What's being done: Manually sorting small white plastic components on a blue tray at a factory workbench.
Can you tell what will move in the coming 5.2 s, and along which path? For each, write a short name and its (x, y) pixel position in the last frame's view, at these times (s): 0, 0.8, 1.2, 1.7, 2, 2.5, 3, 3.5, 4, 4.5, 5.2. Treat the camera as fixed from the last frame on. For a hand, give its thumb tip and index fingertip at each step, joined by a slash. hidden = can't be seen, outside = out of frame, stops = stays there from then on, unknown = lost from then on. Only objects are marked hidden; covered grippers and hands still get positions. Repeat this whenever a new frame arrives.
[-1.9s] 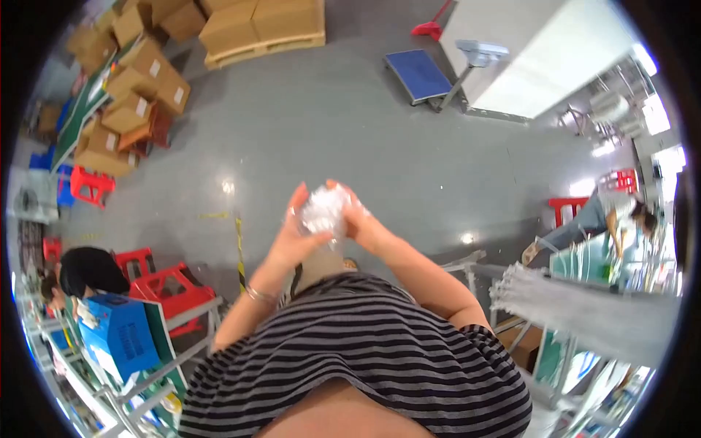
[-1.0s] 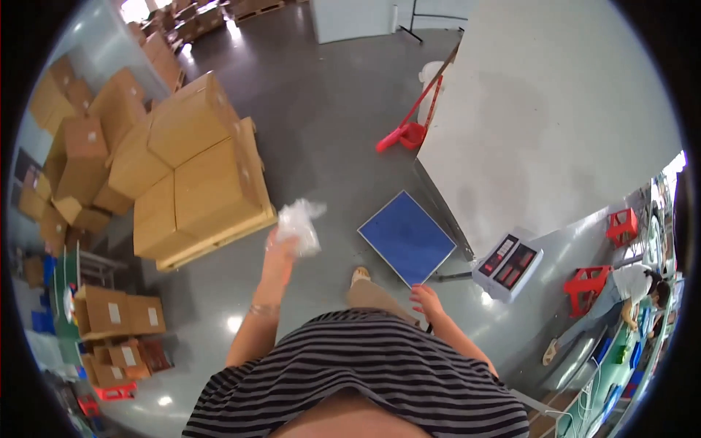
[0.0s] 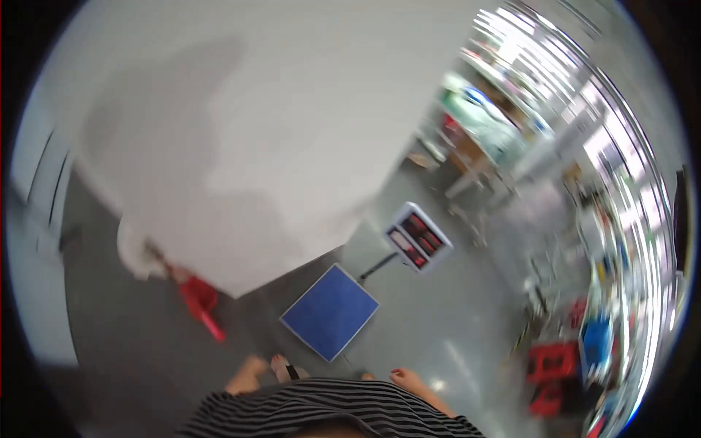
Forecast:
large empty clear plastic bag: hidden hidden hidden hidden hidden hidden hidden (618, 388) (618, 388) (619, 392) (606, 409)
left hand: (248, 362)/(248, 357) (430, 334)/(429, 328) (432, 286)/(427, 284) (497, 307)/(493, 303) (518, 320)/(515, 317) (552, 408)/(551, 407) (570, 427)/(570, 426) (598, 416)/(600, 415) (616, 385)/(619, 383) (615, 377)/(619, 375) (601, 414)/(601, 411)
right hand: (384, 374)/(386, 371) (461, 379)/(459, 379) (465, 378)/(460, 379) (481, 402)/(475, 403) (506, 423)/(502, 422) outside outside (593, 422)/(594, 422) (614, 392)/(616, 390) (614, 393)/(615, 393) (604, 412)/(605, 410)

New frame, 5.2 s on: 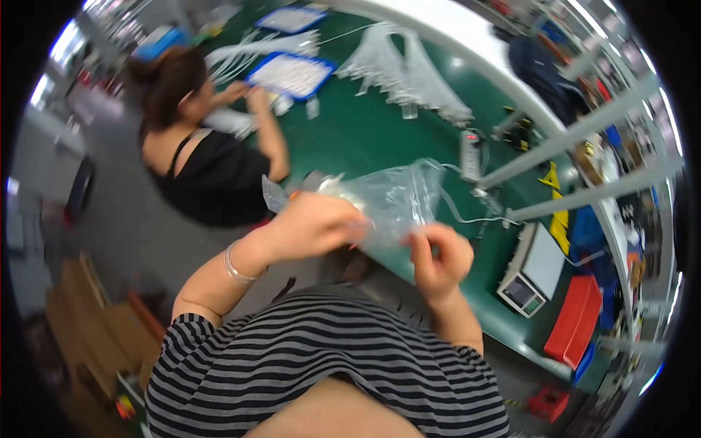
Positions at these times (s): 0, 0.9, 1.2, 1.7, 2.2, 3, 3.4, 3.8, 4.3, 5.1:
large empty clear plastic bag: (383, 199) (106, 251) (93, 221) (93, 182) (121, 149) (145, 159) (140, 162) (146, 152) (160, 114) (163, 118)
left hand: (358, 243)/(369, 222) (102, 291)/(110, 287) (85, 256)/(87, 256) (79, 198)/(80, 198) (103, 156)/(100, 146) (141, 145)/(142, 145) (137, 148)/(136, 146) (136, 156)/(134, 153) (142, 151)/(135, 155) (143, 155)/(135, 158)
right hand: (415, 234)/(422, 223) (118, 181)/(121, 186) (110, 159)/(112, 164) (118, 140)/(120, 146) (119, 158)/(120, 155) (131, 164)/(131, 167) (127, 167)/(127, 169) (157, 142)/(157, 144) (255, 82)/(254, 81) (257, 86)/(252, 84)

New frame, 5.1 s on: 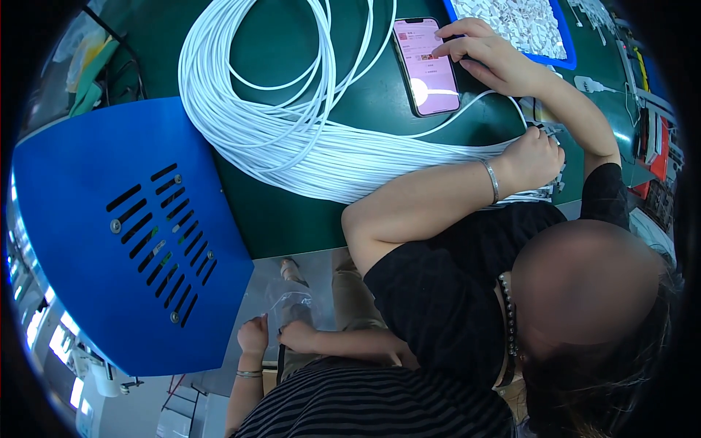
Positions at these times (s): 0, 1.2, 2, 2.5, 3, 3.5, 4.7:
large empty clear plastic bag: (288, 303) (287, 299) (288, 298) (292, 297) (294, 298) (293, 299) (230, 326)
left hand: (262, 316)/(259, 329) (268, 315)/(264, 327) (268, 313)/(265, 325) (270, 313)/(266, 325) (271, 314)/(267, 326) (268, 314)/(265, 325) (220, 345)/(224, 343)
right hand: (454, 59)/(438, 58) (442, 92)/(419, 84) (418, 150)/(401, 142) (352, 249)/(341, 244) (312, 314)/(308, 310) (298, 334)/(298, 331) (249, 323)/(251, 317)

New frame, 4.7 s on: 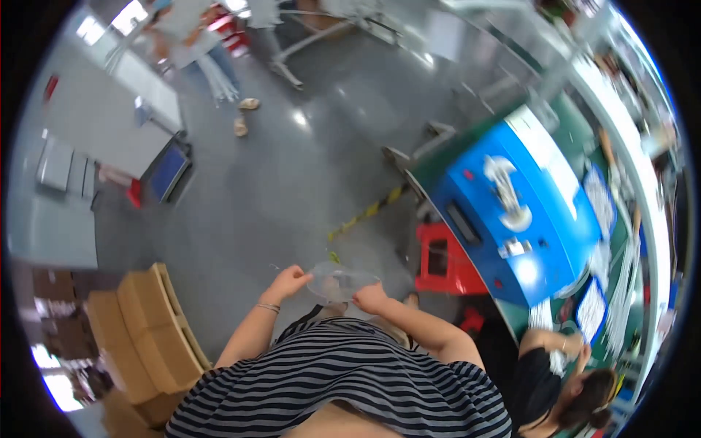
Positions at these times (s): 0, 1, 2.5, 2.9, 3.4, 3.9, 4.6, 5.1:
large empty clear plastic bag: (340, 283) (311, 91) outside outside outside outside outside outside
left hand: (308, 274)/(301, 275) (265, 62)/(282, 62) outside outside outside outside outside outside
right hand: (355, 302)/(359, 301) (355, 86)/(347, 83) outside outside outside outside outside outside

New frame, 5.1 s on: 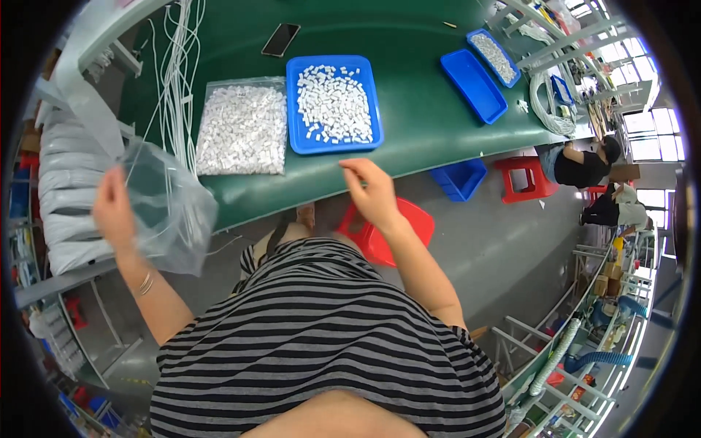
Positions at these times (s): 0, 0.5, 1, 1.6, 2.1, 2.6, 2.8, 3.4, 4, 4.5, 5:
large empty clear plastic bag: (166, 208) (189, 146) (188, 185) (213, 177) (232, 175) (238, 172) (248, 183) (235, 191) (238, 177) (224, 174) (224, 174)
blue tray of white components: (334, 104) (334, 104) (334, 104) (338, 102) (333, 108) (334, 109) (335, 111) (335, 112) (339, 113) (339, 125) (337, 120)
left hand: (125, 174)/(125, 171) (249, 143)/(244, 139) (261, 148)/(255, 143) (295, 153)/(286, 153) (292, 138)/(285, 138) (305, 140)/(296, 145) (312, 153)/(305, 155) (283, 149)/(279, 135) (300, 140)/(282, 132) (281, 128)/(263, 117) (286, 127)/(269, 117)
right hand: (347, 173)/(343, 165) (404, 147)/(402, 144) (454, 212)/(453, 213) (423, 232)/(419, 231) (402, 183)/(398, 181) (377, 131)/(370, 124) (360, 117)/(349, 106) (373, 123)/(365, 117) (390, 114)/(395, 116) (362, 105)/(360, 102) (337, 103)/(334, 105)

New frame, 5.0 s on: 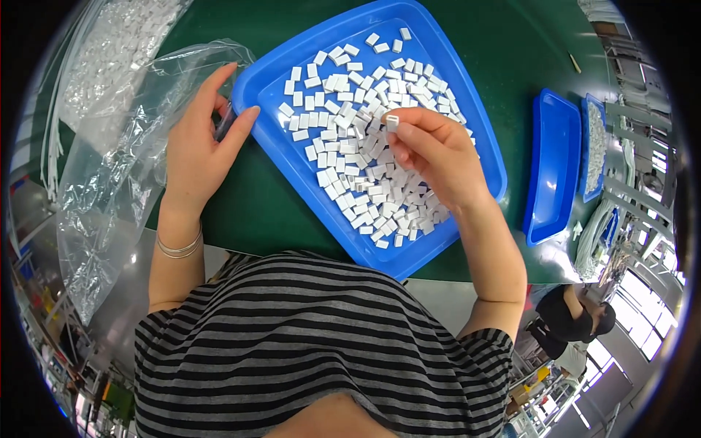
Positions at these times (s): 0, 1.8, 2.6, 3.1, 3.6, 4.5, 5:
blue tray of white components: (370, 137) (367, 135) (346, 144) (349, 143) (345, 141) (337, 139) (335, 139)
empty blue tray: (553, 166) (553, 166) (553, 166) (547, 149) (524, 107) (495, 89) (495, 89)
small white plastic component: (392, 123) (342, 117) (338, 78) hidden hidden (499, 89) (499, 89)
small white plastic component: hidden hidden hidden hidden hidden (271, 110) (402, 77)
left hand: (253, 111)/(233, 69) (247, 113)/(237, 77) (233, 134)/(219, 118) (223, 147)/(214, 130) (219, 162)/(206, 153) (220, 158)/(205, 157) (216, 158)/(200, 157)
right hand: (394, 129)/(384, 125) (360, 130)/(350, 111) (369, 93)/(351, 75) (562, 151)/(560, 143) (510, 116)/(507, 106) (283, 117)/(276, 97) (405, 82)/(396, 58)

